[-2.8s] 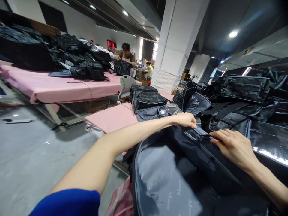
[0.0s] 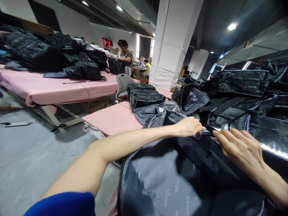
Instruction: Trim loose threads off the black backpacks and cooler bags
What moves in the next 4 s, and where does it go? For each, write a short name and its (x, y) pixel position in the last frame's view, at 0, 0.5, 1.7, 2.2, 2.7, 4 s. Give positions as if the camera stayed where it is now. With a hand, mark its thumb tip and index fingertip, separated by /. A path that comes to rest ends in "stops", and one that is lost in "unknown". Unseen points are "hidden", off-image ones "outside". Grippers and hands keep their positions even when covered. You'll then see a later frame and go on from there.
black camouflage backpack: (189, 173) (188, 172) (187, 176) (183, 167) (184, 168) (178, 172)
black thread snips: (211, 132) (212, 133) (229, 150) (223, 149) (217, 148) (213, 155)
left hand: (205, 128)/(199, 135) (203, 127)/(198, 134) (212, 149)/(203, 148) (189, 139)/(188, 140) (187, 127)/(192, 124) (203, 144)/(197, 144)
right hand: (219, 136)/(216, 133) (221, 138)/(220, 133) (222, 149)/(224, 154) unknown

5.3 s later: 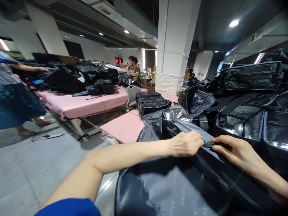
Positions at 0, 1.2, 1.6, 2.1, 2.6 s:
black camouflage backpack: (184, 173) (181, 171) (179, 170) stops
black thread snips: (212, 145) (208, 152) (207, 142) (205, 142) (209, 143)
left hand: (200, 144)/(198, 145) (193, 140)/(190, 142) (190, 134)/(189, 134) stops
right hand: (213, 146)/(211, 144) (213, 154)/(209, 150) (213, 146)/(210, 140) (221, 148)/(208, 142) (211, 146)/(209, 142)

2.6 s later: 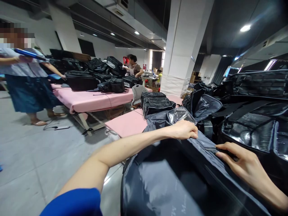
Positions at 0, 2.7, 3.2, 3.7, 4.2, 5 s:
black camouflage backpack: (184, 173) (198, 176) (224, 185) (204, 176) (193, 156) (191, 159)
black thread snips: (216, 149) hidden (249, 157) (220, 148) (220, 140) (195, 135)
left hand: (196, 136)/(194, 139) (157, 130)/(154, 136) outside (152, 113)/(156, 117) (167, 130)/(167, 131) (184, 133)/(183, 137)

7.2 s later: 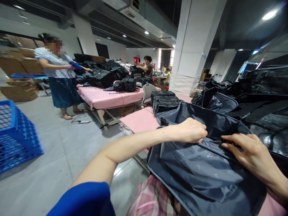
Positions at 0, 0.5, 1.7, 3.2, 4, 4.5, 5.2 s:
black camouflage backpack: (206, 157) (205, 157) (205, 156) (202, 156) (207, 154) (215, 158) (206, 142)
black thread snips: (220, 141) (211, 139) (209, 166) (207, 144) (212, 154) (220, 130) (229, 104)
left hand: (201, 136)/(198, 138) (199, 138)/(199, 140) (189, 132)/(188, 135) (191, 135)/(190, 137) (191, 154)/(189, 153) (159, 140)/(170, 144) (179, 102)/(182, 105)
right hand: (224, 145)/(222, 139) (218, 140)/(216, 135) (214, 166)/(210, 158) (216, 146)/(213, 142) (221, 156)/(219, 155) unknown

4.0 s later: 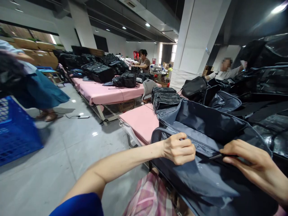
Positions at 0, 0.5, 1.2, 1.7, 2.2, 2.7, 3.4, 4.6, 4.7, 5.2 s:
black camouflage backpack: (212, 156) (219, 159) (210, 143) (210, 141) (205, 142) (215, 152) (214, 154) (215, 153) (216, 153) (217, 161)
black thread snips: (217, 157) (227, 131) (237, 104) (175, 122) (213, 160) (182, 182) (188, 193) (228, 136) (245, 131) (235, 137)
left hand: (194, 155)/(192, 154) (160, 138)/(172, 144) (183, 100)/(186, 103) (186, 98)/(187, 105) (182, 101)/(181, 105) (205, 129)/(210, 129) (188, 106)/(186, 110) (188, 140)/(195, 140) (187, 140)/(195, 140) (211, 140)/(214, 138)

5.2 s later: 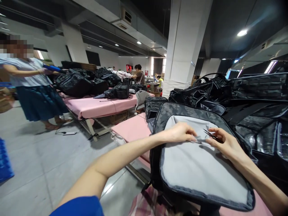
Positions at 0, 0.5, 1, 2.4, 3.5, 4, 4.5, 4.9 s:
black thread snips: (213, 136) (208, 144) (207, 143) (272, 136) hidden (248, 167) (241, 160) (241, 159)
left hand: (193, 140)/(196, 139) (198, 140)/(196, 142) (197, 140)/(197, 140) (177, 115)/(171, 124) (230, 153)/(228, 150) (231, 150)/(226, 150) (232, 149)/(227, 150) (233, 150)/(228, 150)
right hand: (206, 138)/(208, 132) (211, 145)/(211, 146) (210, 145)/(208, 144) (265, 137)/(264, 138) unknown

